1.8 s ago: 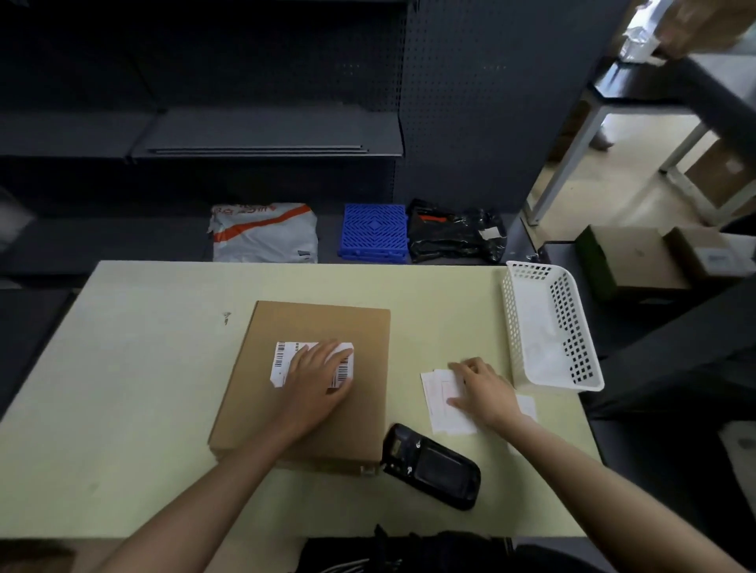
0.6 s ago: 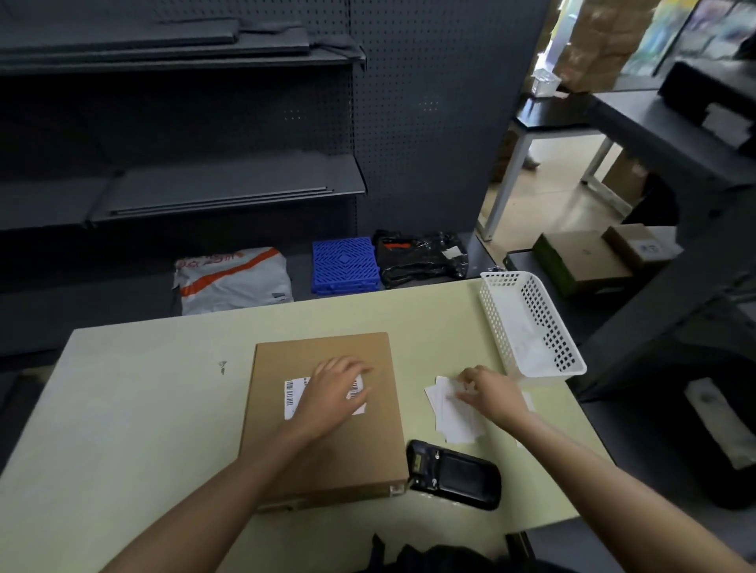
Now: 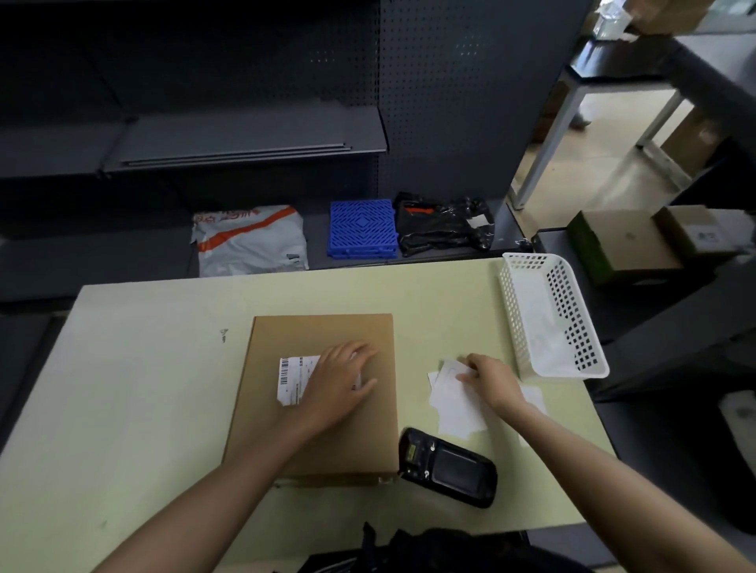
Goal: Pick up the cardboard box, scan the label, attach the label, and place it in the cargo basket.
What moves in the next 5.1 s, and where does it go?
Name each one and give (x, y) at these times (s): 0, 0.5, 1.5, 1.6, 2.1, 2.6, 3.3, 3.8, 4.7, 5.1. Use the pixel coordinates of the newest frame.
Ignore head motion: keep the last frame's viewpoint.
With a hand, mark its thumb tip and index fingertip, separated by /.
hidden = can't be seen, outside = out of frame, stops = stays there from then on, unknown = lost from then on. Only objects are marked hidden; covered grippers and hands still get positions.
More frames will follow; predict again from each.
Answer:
small white sticker label: (452, 390) (449, 379) (404, 375) (404, 377) (383, 382) (378, 387) (380, 392) (365, 359) (400, 368) (396, 373)
left hand: (375, 376)/(376, 345) (443, 353)/(444, 348) (386, 343)/(387, 344) (377, 345)/(380, 346) (351, 353)/(355, 355) (345, 359)/(348, 364) (349, 368)/(349, 371) (361, 350)/(363, 355) (400, 357)/(401, 364) (398, 360)/(396, 368)
right hand: (462, 374)/(471, 378) (454, 366)/(488, 369) (408, 346)/(409, 350) (406, 345)/(406, 350) (384, 349)/(384, 357) (377, 352)/(379, 360) (374, 356)/(378, 364) (359, 357)/(362, 352) (405, 363)/(397, 359) (408, 363)/(399, 362)

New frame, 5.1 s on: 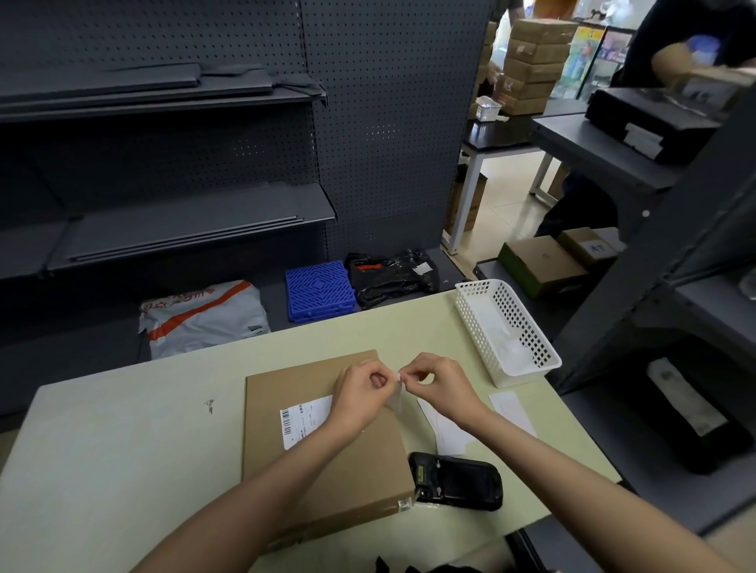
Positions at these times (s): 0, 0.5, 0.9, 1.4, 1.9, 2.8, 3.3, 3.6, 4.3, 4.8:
small white sticker label: (397, 391) (419, 383) (458, 377) (514, 389) (560, 393) (422, 357) (325, 366) (308, 371) stops
translucent label backing paper: hidden (401, 384) (406, 377) (457, 366) (514, 343) (510, 337) stops
left hand: (396, 379)/(398, 385) (383, 382)/(379, 390) (372, 381)/(370, 379) (453, 351)/(451, 355) (502, 340)/(511, 337) (415, 348)/(413, 354) (298, 361)/(298, 363) (280, 368)/(281, 369) (289, 372)/(284, 374) (289, 369)/(283, 372)
right hand: (405, 381)/(397, 382) (436, 381)/(434, 384) (489, 378)/(493, 386) (534, 386)/(533, 388) (583, 395)/(576, 399) (430, 369)/(427, 369) (358, 362)/(360, 358) (334, 364)/(339, 365) (337, 365)/(342, 368) (338, 369)/(348, 369)

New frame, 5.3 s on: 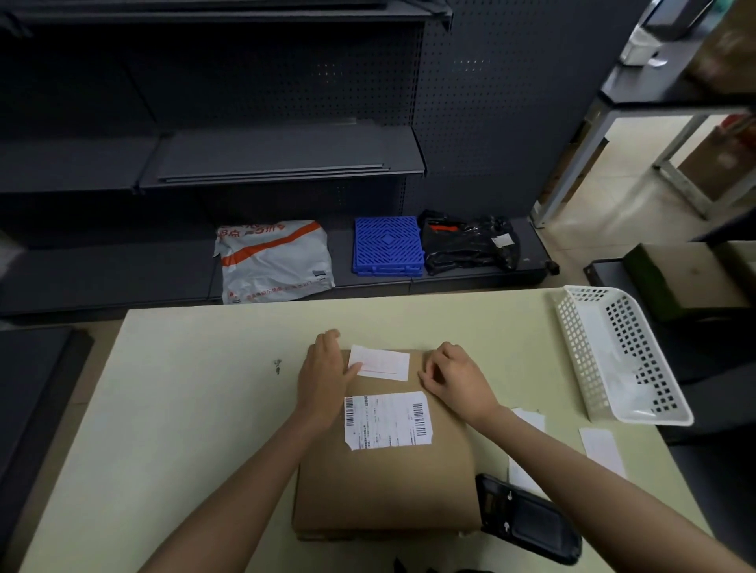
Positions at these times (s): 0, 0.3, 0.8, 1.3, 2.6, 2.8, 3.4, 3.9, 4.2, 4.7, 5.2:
brown cardboard box with shipping label: (387, 441) (387, 441) (387, 441) (387, 441) (215, 537) outside outside hidden hidden outside outside
left hand: (357, 361)/(341, 338) (346, 380)/(344, 352) (360, 377)/(358, 356) (350, 384)/(346, 360) outside outside unknown
right hand: (423, 374)/(435, 379) (416, 369)/(416, 355) (405, 385)/(400, 357) (415, 385)/(413, 355) (289, 448)/(282, 413) (140, 521)/(133, 482) outside outside outside outside outside

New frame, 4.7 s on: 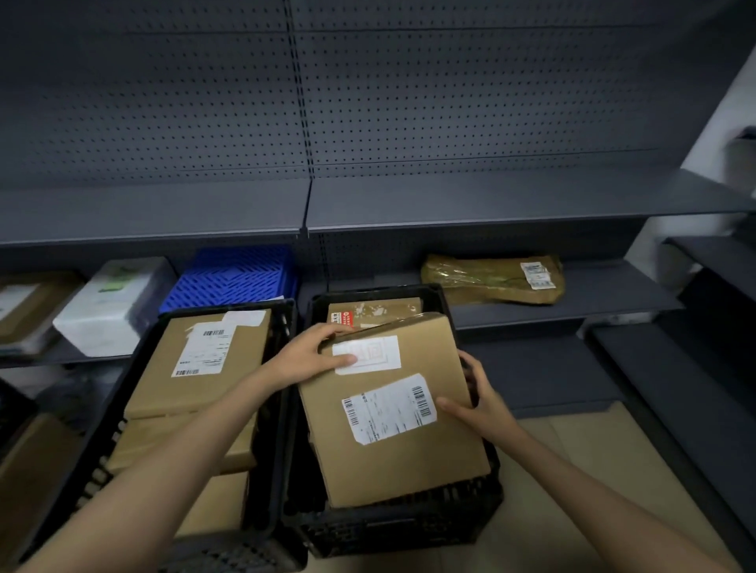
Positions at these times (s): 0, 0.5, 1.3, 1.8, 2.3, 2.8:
brown cardboard box with shipping label: (393, 408) (397, 417) (397, 431) (407, 438) (397, 458) (383, 466)
left hand: (355, 358)/(356, 328) (366, 378)/(368, 346) (361, 416)/(368, 368) (380, 431)/(386, 378) (364, 474)/(369, 419) (351, 495)/(353, 435)
right hand: (434, 403)/(455, 349) (439, 397)/(456, 341) (439, 399)/(426, 353) (455, 422)/(443, 369) (434, 467)/(423, 410) (414, 487)/(404, 430)

